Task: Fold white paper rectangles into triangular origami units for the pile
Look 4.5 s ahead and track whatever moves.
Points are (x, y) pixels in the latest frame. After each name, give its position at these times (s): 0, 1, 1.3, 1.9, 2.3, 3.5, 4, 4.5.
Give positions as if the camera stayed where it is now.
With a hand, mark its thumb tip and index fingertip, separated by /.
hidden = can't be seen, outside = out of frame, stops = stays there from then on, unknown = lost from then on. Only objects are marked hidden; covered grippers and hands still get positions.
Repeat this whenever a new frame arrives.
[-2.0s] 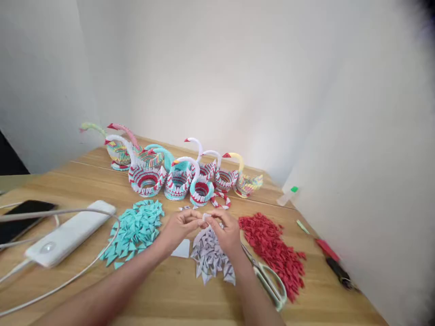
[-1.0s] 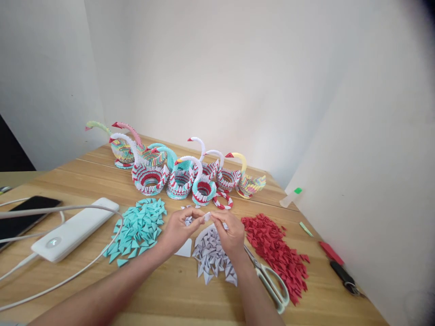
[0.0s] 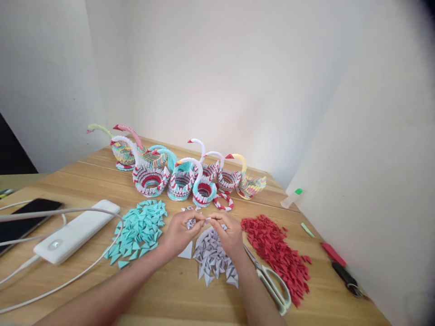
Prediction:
white folded paper piece: (207, 219) (210, 225) (208, 225) (208, 219) (206, 217) (205, 219) (201, 212) (202, 215)
left hand: (204, 220)/(206, 223) (211, 226)/(209, 235) (209, 227)/(204, 237) (206, 220)/(206, 225) (205, 217)/(204, 221) (202, 213)/(202, 209) (202, 214)/(204, 211) (204, 216)/(203, 220)
right hand: (211, 218)/(208, 216) (216, 219)/(213, 223) (213, 220)/(209, 224) (213, 217)/(210, 218) (212, 218)/(210, 208) (211, 220)/(206, 222) (213, 219)/(203, 220) (212, 218)/(204, 218)

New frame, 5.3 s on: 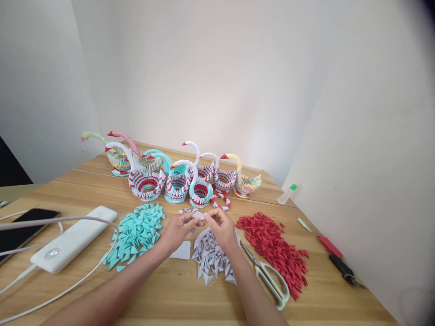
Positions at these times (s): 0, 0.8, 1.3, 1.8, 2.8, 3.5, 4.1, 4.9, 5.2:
white folded paper piece: (199, 216) (202, 213) (201, 219) (196, 222) (197, 221) (198, 224) (206, 225) (203, 223) (201, 214)
right hand: (207, 215)/(207, 218) (201, 220)/(201, 207) (204, 217)/(202, 215) (205, 220)/(199, 219) (210, 220)/(197, 218) (202, 219)/(202, 226) (208, 217)/(207, 226) (207, 216)/(205, 224) (203, 218)/(203, 226)

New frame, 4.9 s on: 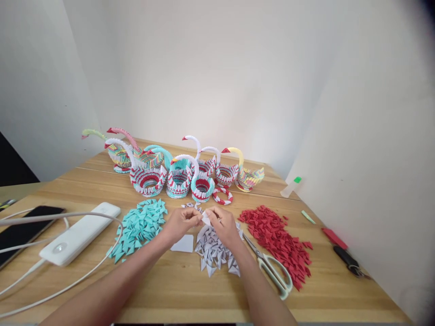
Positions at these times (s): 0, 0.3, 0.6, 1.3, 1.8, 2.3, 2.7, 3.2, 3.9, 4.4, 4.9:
white folded paper piece: (205, 218) (203, 209) (201, 207) (202, 209) (204, 210) (204, 213) (206, 212) (205, 214) (206, 211) (204, 211) (202, 208)
right hand: (209, 211)/(207, 219) (205, 213)/(205, 221) (207, 212)/(206, 214) (206, 213)/(207, 215) (207, 213)/(209, 208) (209, 210)/(206, 204) (206, 210)/(210, 215) (207, 211)/(211, 215) (206, 211)/(205, 212) (217, 203)/(208, 213) (206, 211)/(204, 214)

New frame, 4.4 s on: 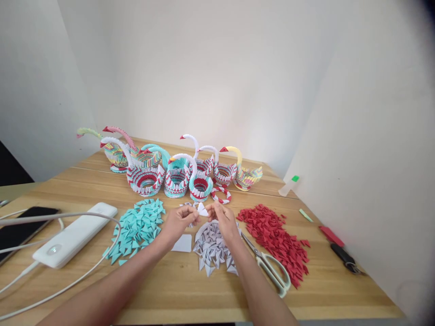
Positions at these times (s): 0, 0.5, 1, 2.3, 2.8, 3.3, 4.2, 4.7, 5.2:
white folded paper piece: (202, 210) (199, 206) (203, 209) (177, 264) (177, 264) (177, 268) (202, 211) (200, 215) (197, 216)
left hand: (200, 213)/(199, 219) (199, 210)/(200, 216) (202, 213)/(201, 221) (201, 212)/(199, 219) (189, 201)/(188, 207) (190, 202)/(190, 207) (202, 215)/(202, 215) (201, 217)/(200, 220) (198, 212)/(199, 217)
right hand: (215, 202)/(206, 212) (204, 209)/(202, 213) (203, 210)/(202, 213) (205, 212)/(200, 213) (182, 252)/(180, 251) (179, 274)/(183, 268) (204, 211)/(203, 211) stops

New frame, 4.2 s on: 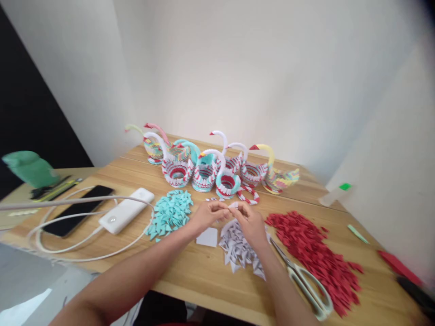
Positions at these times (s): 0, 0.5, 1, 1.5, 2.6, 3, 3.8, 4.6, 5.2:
left hand: (232, 212)/(231, 212) (230, 213)/(228, 217) (227, 208)/(227, 213) (227, 207)/(227, 212) (229, 212)/(228, 218) (228, 213)/(227, 220) (229, 207)/(227, 213) stops

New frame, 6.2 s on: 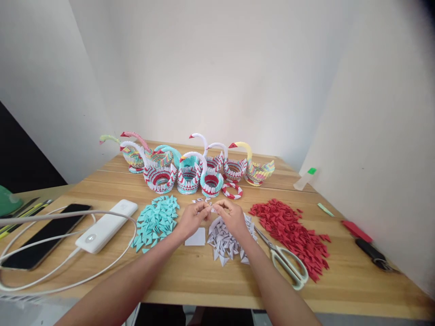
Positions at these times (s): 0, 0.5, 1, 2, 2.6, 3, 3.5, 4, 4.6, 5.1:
right hand: (216, 205)/(214, 209) (218, 203)/(213, 201) (219, 204)/(214, 197) (216, 205)/(213, 208) (215, 206)/(214, 208) (216, 205)/(215, 208) (215, 207)/(212, 204) (214, 207)/(211, 205) (218, 204)/(217, 209) (217, 206)/(217, 210)

